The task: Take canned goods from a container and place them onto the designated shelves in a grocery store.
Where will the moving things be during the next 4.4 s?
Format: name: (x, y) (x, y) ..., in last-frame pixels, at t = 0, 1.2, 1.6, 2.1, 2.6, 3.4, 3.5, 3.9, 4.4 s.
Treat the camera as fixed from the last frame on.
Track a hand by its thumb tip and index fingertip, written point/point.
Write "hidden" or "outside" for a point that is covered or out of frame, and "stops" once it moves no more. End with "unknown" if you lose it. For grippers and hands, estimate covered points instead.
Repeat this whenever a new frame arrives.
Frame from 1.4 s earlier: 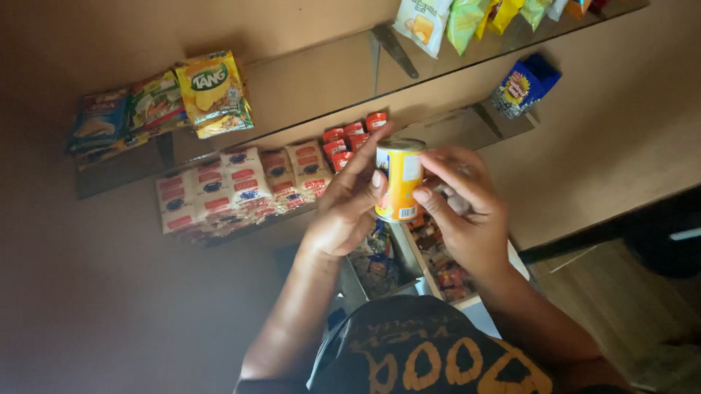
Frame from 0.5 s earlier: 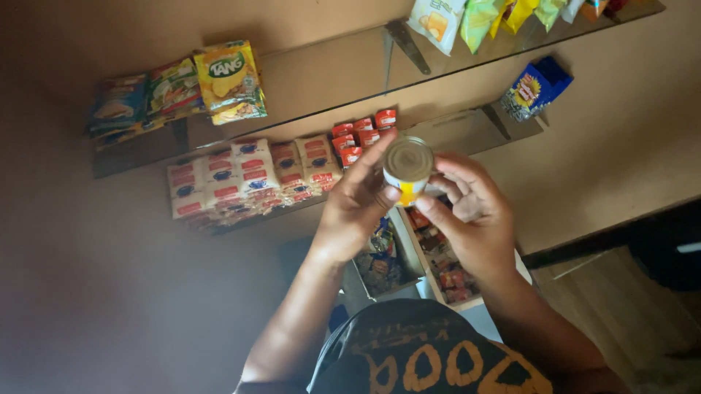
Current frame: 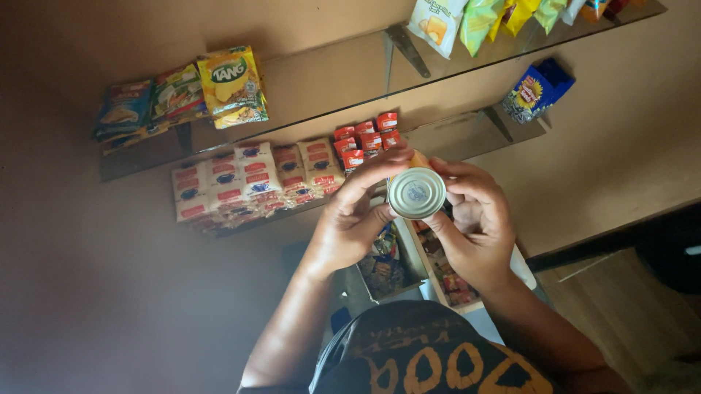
yellow Argentina meat loaf can: (415, 186) (414, 188) (416, 206) (425, 209) (425, 207) (419, 181) (417, 182) (417, 183) (423, 173)
left hand: (403, 213)/(403, 168) (398, 211)/(406, 154) (390, 194)/(412, 177) (395, 190)/(411, 179) (398, 192)/(412, 176) (392, 178)/(396, 153) (389, 177)/(396, 155) (389, 179)/(397, 160) (387, 186)/(397, 170)
right hand: (426, 214)/(448, 185) (434, 207)/(445, 187) (404, 240)/(418, 179) (405, 229)/(434, 179) (406, 228)/(435, 178) (447, 152)/(401, 165) (447, 153)/(399, 168) (448, 155)/(399, 170) (436, 167)/(443, 144)

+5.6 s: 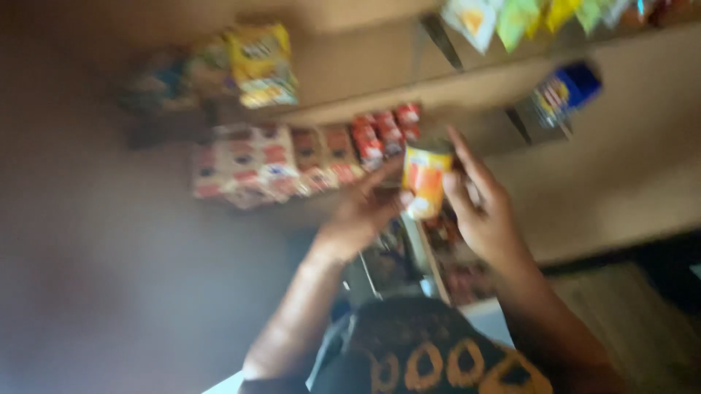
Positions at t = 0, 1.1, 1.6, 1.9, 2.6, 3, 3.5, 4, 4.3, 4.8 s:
yellow Argentina meat loaf can: (426, 180) outside outside outside outside outside outside hidden hidden hidden
right hand: (448, 178)/(452, 136) outside outside outside outside outside outside outside outside/(619, 363) (513, 377)/(507, 368)

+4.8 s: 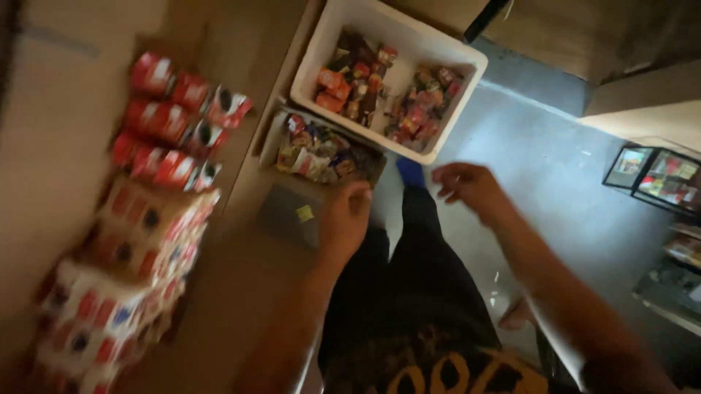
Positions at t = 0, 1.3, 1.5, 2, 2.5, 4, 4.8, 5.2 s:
yellow Argentina meat loaf can: hidden hidden hidden (378, 113) (336, 76) (289, 130) stops
left hand: (369, 193)/(366, 188) (376, 126)/(377, 125) (377, 126)/(375, 123) (370, 119)/(364, 111) (329, 93)/(283, 60) (333, 139)/(251, 135) (305, 152)/(257, 123) (289, 151)/(242, 124)
right hand: (446, 178)/(437, 175) (382, 113)/(386, 104) (381, 118)/(386, 107) (385, 118)/(382, 104) (357, 88)/(349, 50) (292, 109)/(271, 103) (307, 132)/(274, 99) (307, 111)/(286, 101)

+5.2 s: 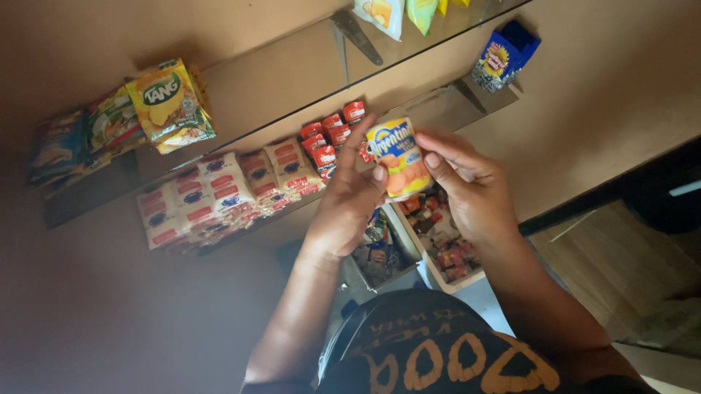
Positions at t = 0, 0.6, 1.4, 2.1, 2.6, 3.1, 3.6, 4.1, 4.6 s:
yellow Argentina meat loaf can: (399, 160) (391, 162) (386, 173) (388, 177) (404, 183) (386, 173) (375, 175) (387, 174) (393, 182)
left hand: (387, 171)/(372, 121) (375, 172)/(362, 120) (366, 179)/(378, 157) (369, 185)/(380, 156) (388, 202)/(387, 159) (375, 188)/(364, 138) (350, 170)/(356, 133) (377, 180)/(367, 128) (373, 183)/(375, 140)
right hand: (428, 160)/(421, 139) (413, 180)/(410, 150) (412, 192)/(412, 158) (402, 206)/(408, 167) (405, 211)/(428, 166) (398, 207)/(414, 163) (390, 214)/(388, 179) (408, 195)/(411, 165) (412, 197)/(417, 165)

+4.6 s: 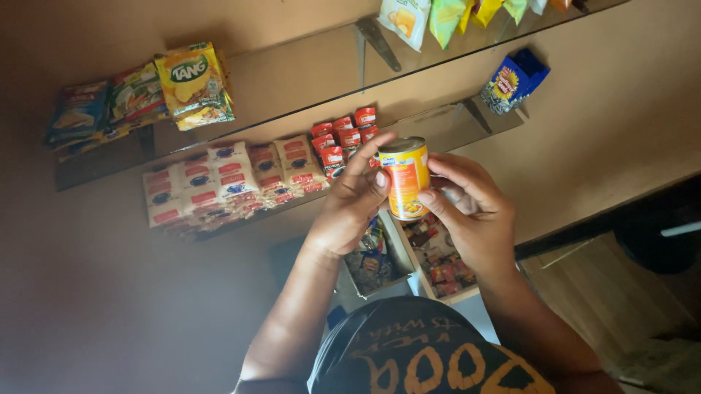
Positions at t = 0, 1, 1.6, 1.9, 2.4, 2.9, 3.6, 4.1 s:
left hand: (387, 178)/(391, 135) (393, 184)/(384, 132) (383, 185)/(381, 147) (384, 178)/(385, 150) (378, 173)/(395, 155) (385, 179)/(397, 155) (384, 178)/(394, 161) (386, 178)/(400, 164)
right hand: (425, 195)/(432, 164) (428, 194)/(431, 165) (429, 190)/(431, 161) (428, 190)/(431, 162) (423, 198)/(424, 175) (425, 200)/(428, 166) (412, 211)/(425, 172) (419, 210)/(435, 170)

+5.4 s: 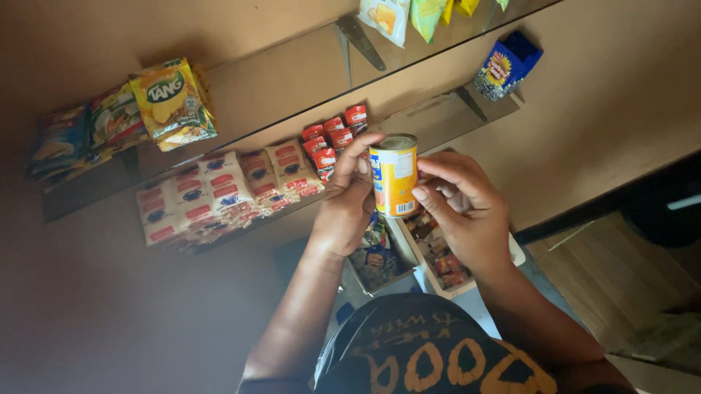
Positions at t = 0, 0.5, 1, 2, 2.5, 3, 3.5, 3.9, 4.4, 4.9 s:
yellow Argentina meat loaf can: (394, 175) (393, 175) (390, 179) (415, 189) (384, 190) (388, 204) (410, 192) stops
left hand: (367, 162)/(379, 137) (366, 161)/(377, 133) (367, 167)/(371, 133) (392, 202)/(402, 166) (346, 167)/(373, 136) (356, 155)/(383, 133) (380, 198)/(393, 156) (382, 202)/(394, 157) stops
right hand: (418, 193)/(421, 164) (417, 194)/(420, 162) (412, 200)/(415, 167) (411, 211)/(442, 173) (404, 212)/(414, 189) (378, 228)/(405, 177) (405, 214)/(432, 174) stops

